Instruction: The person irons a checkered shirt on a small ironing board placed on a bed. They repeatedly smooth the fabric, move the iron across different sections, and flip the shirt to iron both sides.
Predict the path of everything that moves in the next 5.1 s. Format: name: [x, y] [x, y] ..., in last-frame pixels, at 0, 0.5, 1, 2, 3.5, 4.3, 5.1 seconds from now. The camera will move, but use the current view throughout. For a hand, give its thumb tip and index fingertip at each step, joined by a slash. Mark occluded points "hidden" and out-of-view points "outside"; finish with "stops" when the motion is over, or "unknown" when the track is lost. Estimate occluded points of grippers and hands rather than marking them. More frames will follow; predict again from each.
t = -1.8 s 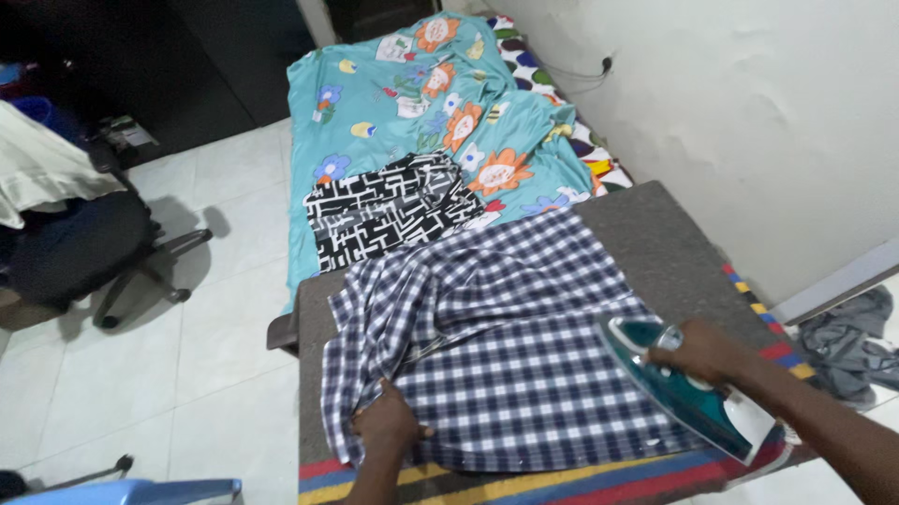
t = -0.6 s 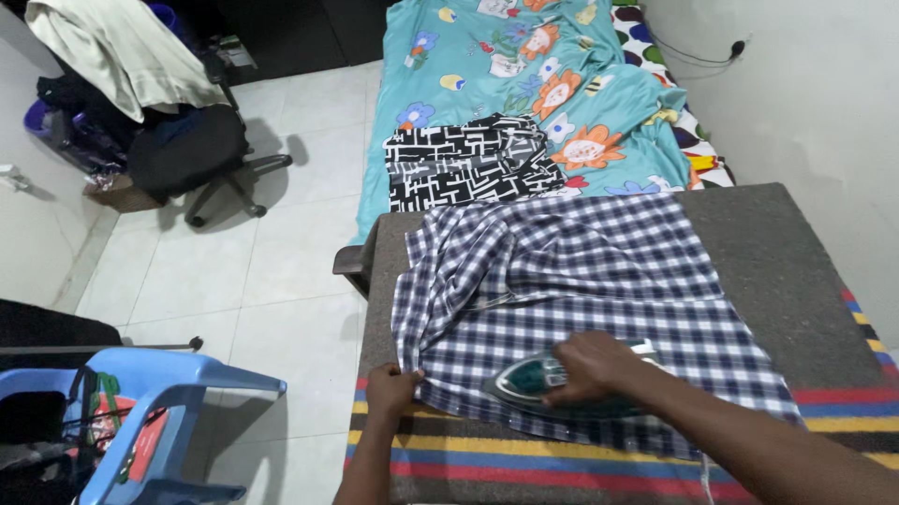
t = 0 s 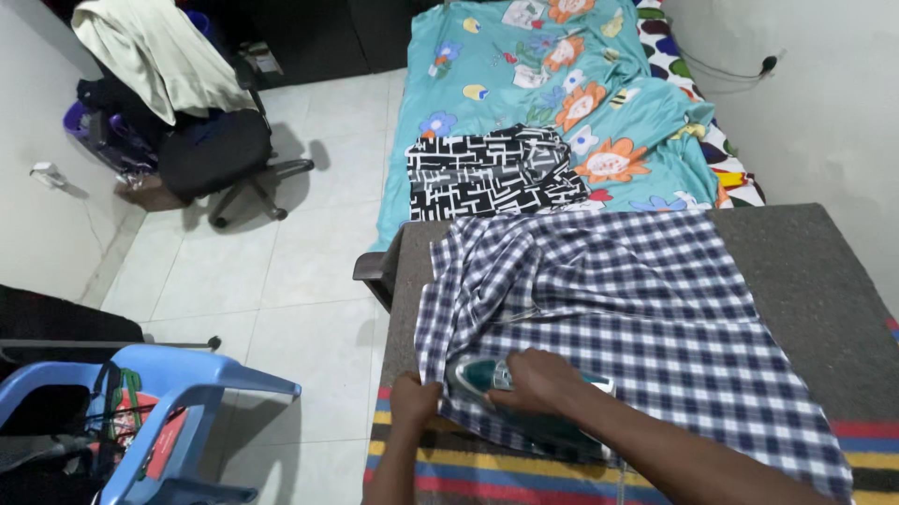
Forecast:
teal and white steam iron: [531, 401] [622, 390] [780, 422] [642, 415] [760, 433] [622, 426] [552, 394]
left hand: [436, 386]/[424, 387] [510, 392]/[476, 338] [517, 407]/[473, 335] [512, 407]/[469, 336] [521, 408]/[473, 337] [467, 370]/[473, 352] [469, 355]/[461, 350]
right hand: [489, 398]/[516, 379] [591, 354]/[621, 370] [749, 394]/[791, 397] [628, 432]/[645, 403] [750, 453]/[756, 417] [603, 444]/[622, 415] [519, 398]/[543, 381]

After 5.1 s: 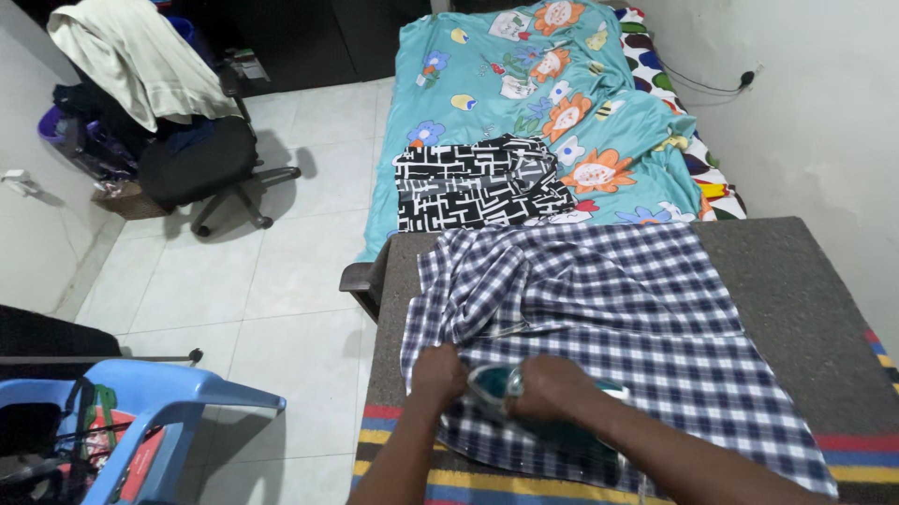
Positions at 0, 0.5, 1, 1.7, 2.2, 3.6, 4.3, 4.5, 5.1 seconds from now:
teal and white steam iron: [541, 407] [670, 408] [823, 443] [855, 336] [880, 374] [866, 392] stops
navy and white checkered shirt: [583, 344] [572, 352] [572, 352] [572, 352] [588, 356] [586, 267] [365, 287] [200, 280] [470, 263]
left hand: [457, 368]/[450, 363] [492, 417]/[462, 347] [492, 421]/[464, 350] [476, 392]/[469, 375] [454, 362]/[451, 352] [455, 136]/[455, 120] outside outside [436, 76]/[426, 74]
right hand: [508, 412]/[531, 393] [633, 369]/[665, 382] [795, 389]/[838, 419] [868, 380]/[882, 380] [846, 422]/outside [760, 173]/[742, 166] [814, 121]/outside [670, 87]/[669, 69] [670, 340]/[658, 338]

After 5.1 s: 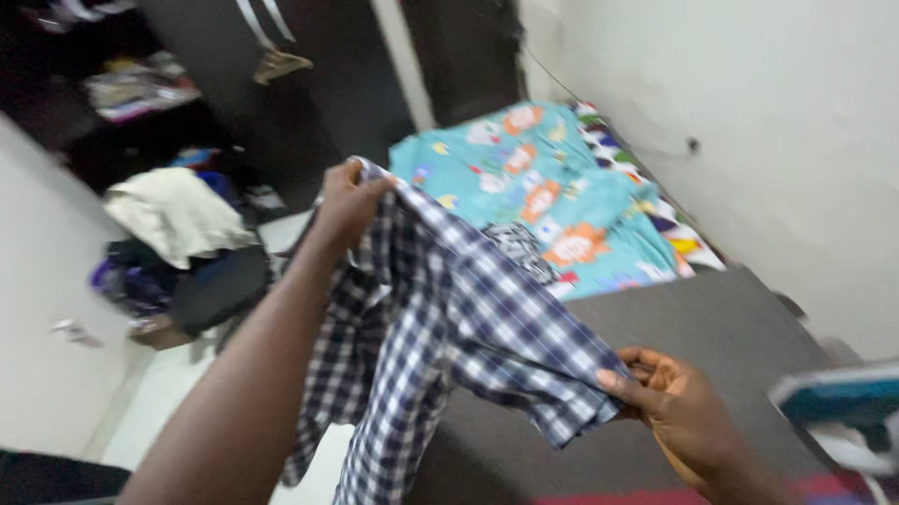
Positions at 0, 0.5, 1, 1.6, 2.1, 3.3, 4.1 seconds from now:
teal and white steam iron: [846, 418] [846, 418] [846, 418] [846, 418] [846, 418] [846, 418] outside
navy and white checkered shirt: [428, 323] [519, 388] [494, 402] [511, 402] [521, 404] [518, 398] [497, 369]
left hand: [389, 182]/[383, 181] [567, 273]/[558, 279] [574, 353]/[563, 353] [602, 435]/[606, 447] [617, 452]/[615, 458] [628, 436]/[613, 439] [629, 360]/[635, 344]
right hand: [603, 369]/[601, 370] [714, 467]/[706, 472] [723, 449]/[720, 461] [724, 469]/[716, 456] [742, 468]/[726, 451] [860, 471]/outside [649, 468]/[676, 490]

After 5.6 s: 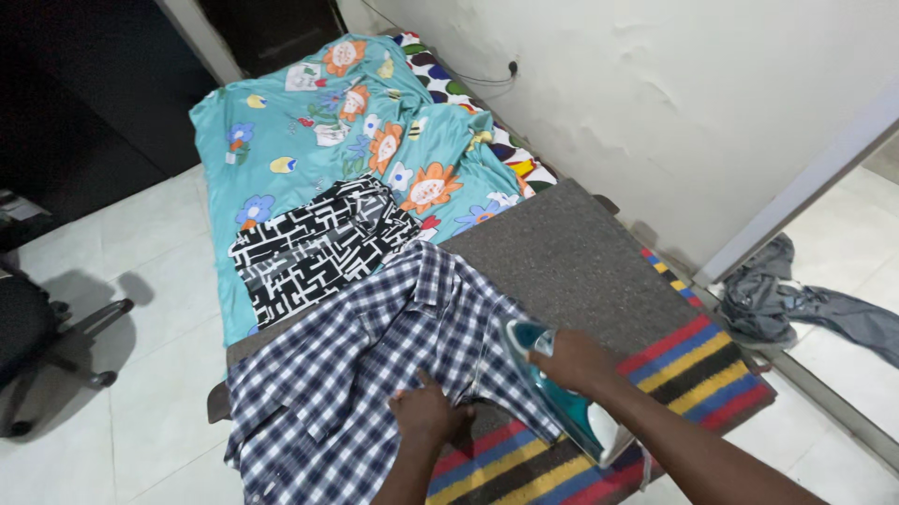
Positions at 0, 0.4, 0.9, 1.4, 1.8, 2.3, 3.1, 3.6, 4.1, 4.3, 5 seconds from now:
teal and white steam iron: [565, 389] [566, 408] [556, 414] [557, 375] [556, 407] [579, 374] [618, 295] [650, 301] [645, 313] stops
navy and white checkered shirt: [379, 372] [379, 372] [379, 372] [379, 372] [379, 372] [379, 372] [379, 372] [379, 372] [387, 366] [391, 365] [426, 346]
left hand: [476, 412]/[416, 367] [473, 446]/[427, 365] [473, 440]/[425, 365] [474, 436]/[428, 366] [476, 436]/[427, 365] [476, 441]/[425, 363] [477, 434]/[425, 359] [474, 434]/[423, 358] [428, 307]/[420, 302] [426, 292]/[404, 271] [410, 202]/[409, 211]
right hand: [531, 358]/[553, 367] [539, 398]/[555, 390] [532, 408]/[550, 390] [530, 342]/[551, 356] [534, 404]/[555, 382] [545, 346]/[572, 347] [613, 298]/[633, 298] [654, 333]/[665, 323] [561, 436]/[573, 398] [543, 444]/[557, 420] [611, 364]/[611, 355]

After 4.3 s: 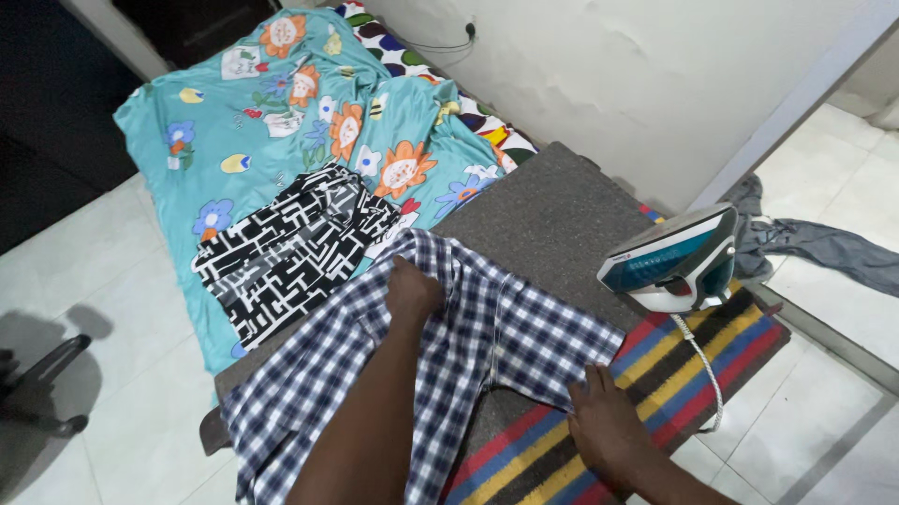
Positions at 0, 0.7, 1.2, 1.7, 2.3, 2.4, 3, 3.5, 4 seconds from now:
navy and white checkered shirt: [400, 365] [438, 344] [404, 372] [396, 326] [448, 226] [444, 214] [179, 107] [432, 322] [431, 347]
left hand: [425, 284]/[397, 266] [400, 197]/[399, 206] [312, 92]/[314, 136] unknown
right hand: [572, 418]/[580, 392] [630, 330]/[628, 321] [422, 238]/[451, 183] [430, 130]/[466, 106] outside outside [741, 85]/[738, 78] [582, 351]/[581, 340] [630, 328]/[627, 316]

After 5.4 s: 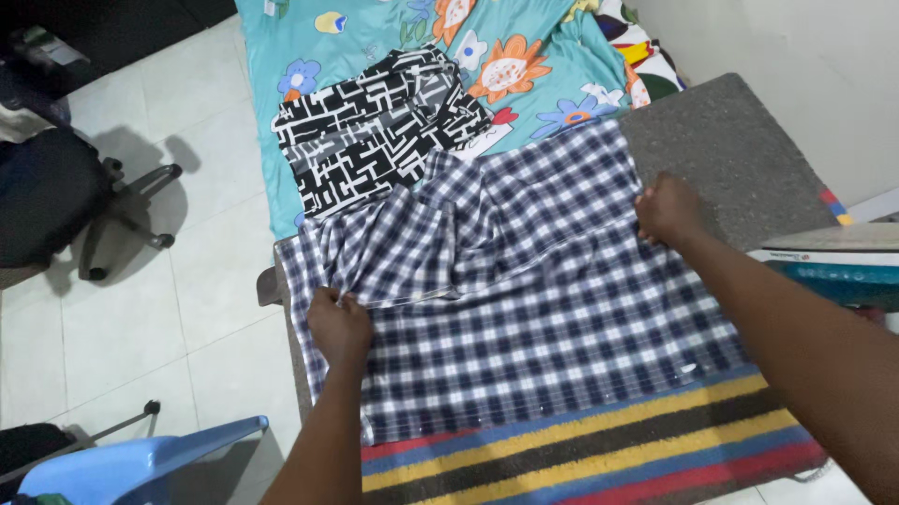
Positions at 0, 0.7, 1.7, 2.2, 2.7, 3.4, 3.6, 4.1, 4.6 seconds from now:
teal and white steam iron: [836, 272] [836, 272] [822, 286] [733, 302] [563, 339] [414, 399] [509, 349] [658, 309] [587, 368]
left hand: [351, 296]/[340, 299] [448, 356]/[412, 337] [428, 410]/[381, 395] [435, 413]/[397, 405] [362, 351]/[322, 353] [351, 346]/[329, 359] [350, 342]/[345, 362] [395, 361]/[319, 352] [410, 368]/[357, 362]
right hand: [641, 196]/[648, 205] [606, 309]/[626, 269] [781, 342]/[818, 362] [727, 304]/[744, 294] [542, 328]/[580, 312] [406, 392]/[445, 358] [486, 330]/[526, 315] [612, 277]/[648, 285] [528, 358]/[550, 325]

